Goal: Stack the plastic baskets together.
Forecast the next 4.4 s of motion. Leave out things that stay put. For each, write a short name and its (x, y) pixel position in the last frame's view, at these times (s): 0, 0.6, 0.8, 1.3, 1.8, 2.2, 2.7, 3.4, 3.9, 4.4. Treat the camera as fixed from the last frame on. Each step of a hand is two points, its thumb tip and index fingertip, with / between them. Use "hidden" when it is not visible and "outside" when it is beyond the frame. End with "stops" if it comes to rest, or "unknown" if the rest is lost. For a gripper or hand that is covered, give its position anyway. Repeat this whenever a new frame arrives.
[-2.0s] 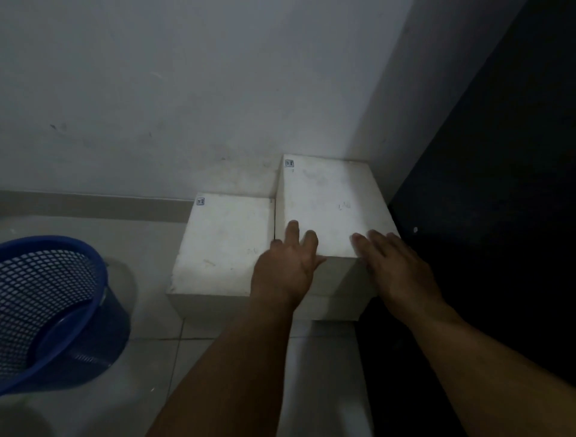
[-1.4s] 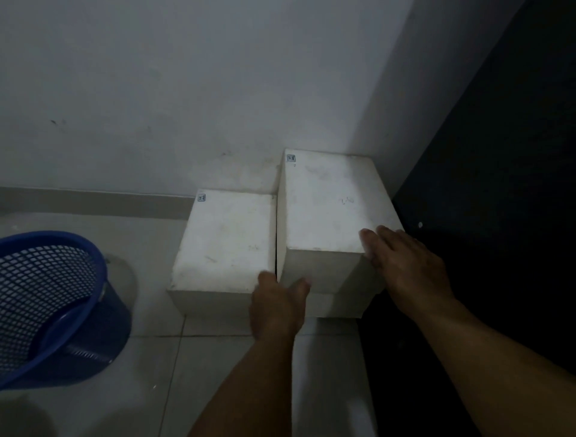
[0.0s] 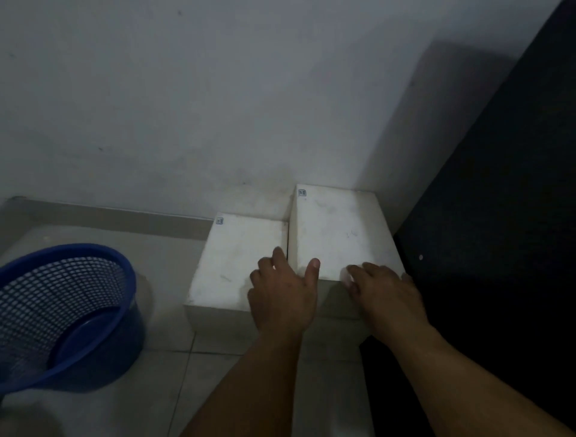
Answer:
blue plastic basket: (68, 320) (68, 320) (68, 320) (68, 320) (72, 300) (148, 239) (139, 225) (112, 267) stops
left hand: (314, 259)/(277, 246) (157, 308)/(137, 276) (78, 368)/(56, 323) outside (18, 364)/(17, 343) (122, 271)/(118, 267) (119, 260)/(117, 237) outside outside outside
right hand: (351, 284)/(348, 264) (182, 304)/(186, 282) (118, 339)/(137, 308) outside (58, 367)/(66, 344) (158, 276)/(154, 262) (160, 265)/(157, 230) outside outside outside

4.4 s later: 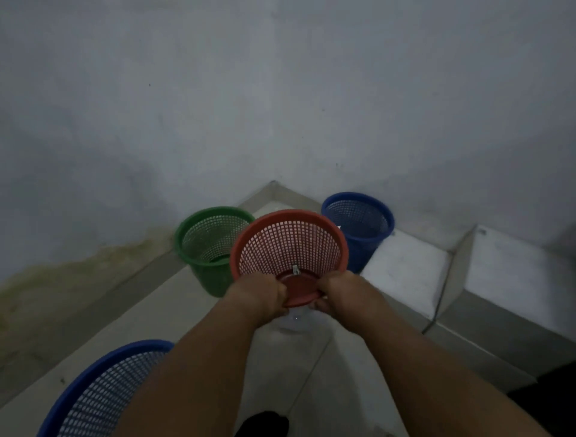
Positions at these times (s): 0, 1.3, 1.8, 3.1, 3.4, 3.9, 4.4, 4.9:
red plastic basket: (290, 257) (364, 179) (350, 210) (349, 229) stops
green plastic basket: (212, 245) (212, 245) (212, 245) (235, 213) (283, 160) (369, 160) (364, 181) (344, 212)
left hand: (290, 306)/(276, 294) (353, 199)/(347, 194) (322, 216)/(319, 214) (198, 201)/(191, 191) (242, 144)/(234, 126) (321, 157)/(325, 146) (324, 178)/(328, 164) (226, 236)/(228, 232)
right hand: (310, 303)/(314, 293) (368, 201)/(373, 195) (335, 223)/(335, 223) (267, 213)/(271, 205) (325, 166)/(331, 155) (412, 171)/(418, 162) (402, 184)/(410, 177) (286, 244)/(288, 245)

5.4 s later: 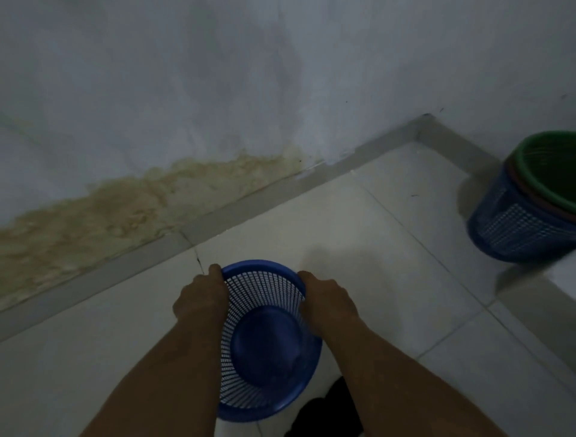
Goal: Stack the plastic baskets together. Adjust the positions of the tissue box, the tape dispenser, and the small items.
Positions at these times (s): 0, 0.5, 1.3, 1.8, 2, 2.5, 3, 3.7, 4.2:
blue plastic basket: (265, 338) (390, 215) outside outside outside outside stops
left hand: (218, 288)/(215, 274) (324, 194)/(318, 194) outside (563, 120)/(550, 117) (573, 143)/(542, 140) outside outside outside outside
right hand: (304, 297)/(300, 281) (455, 239)/(465, 204) outside outside outside outside outside outside outside

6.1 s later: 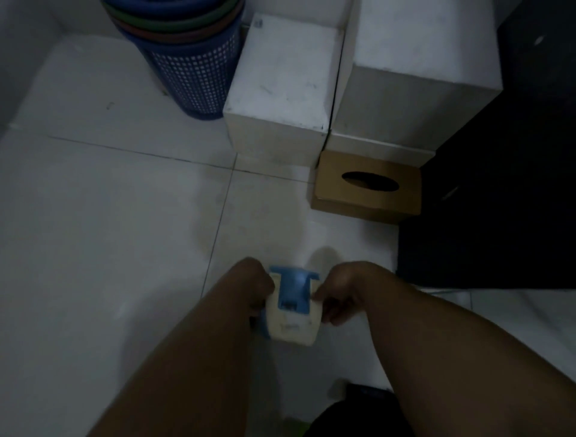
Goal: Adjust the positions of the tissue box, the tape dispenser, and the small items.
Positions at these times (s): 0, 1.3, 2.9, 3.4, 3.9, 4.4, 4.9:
blue and cream tape dispenser: (292, 305) (292, 187) (288, 188) stops
small green item: (292, 427) hidden outside (333, 376) (329, 269) (340, 239) (346, 229)
small black item: (369, 395) hidden (366, 402) (359, 354) (356, 253) (370, 238) (372, 231)
left hand: (265, 292)/(262, 297) (290, 202)/(287, 182) outside (323, 380)/(319, 373) (323, 266)/(322, 256) (333, 236)/(334, 227) (339, 223)/(336, 218)
right hand: (313, 297)/(318, 307) (310, 175)/(312, 177) (377, 424)/(365, 397) (366, 377)/(360, 348) (366, 265)/(362, 251) (386, 239)/(385, 237) (381, 236)/(381, 231)

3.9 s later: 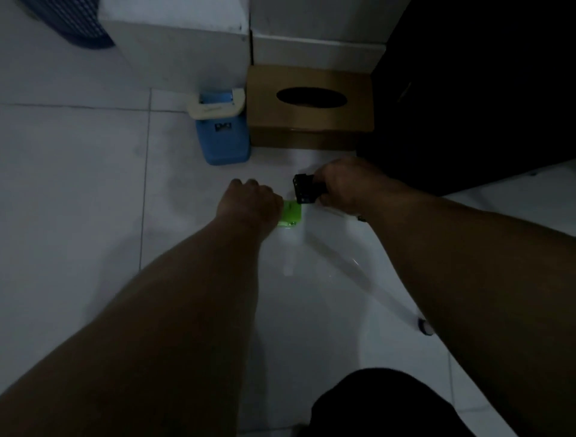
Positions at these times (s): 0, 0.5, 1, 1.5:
small green item: (288, 214) (299, 170) (303, 155) (299, 147)
small black item: (308, 188) (324, 164) (324, 154) (319, 147)
left hand: (269, 208)/(269, 198) (279, 172)/(279, 162) (284, 156)/(282, 151) (285, 139)/(283, 137)
right hand: (318, 199)/(315, 185) (339, 166)/(340, 164) (334, 163)/(335, 159) (332, 159)/(328, 155)

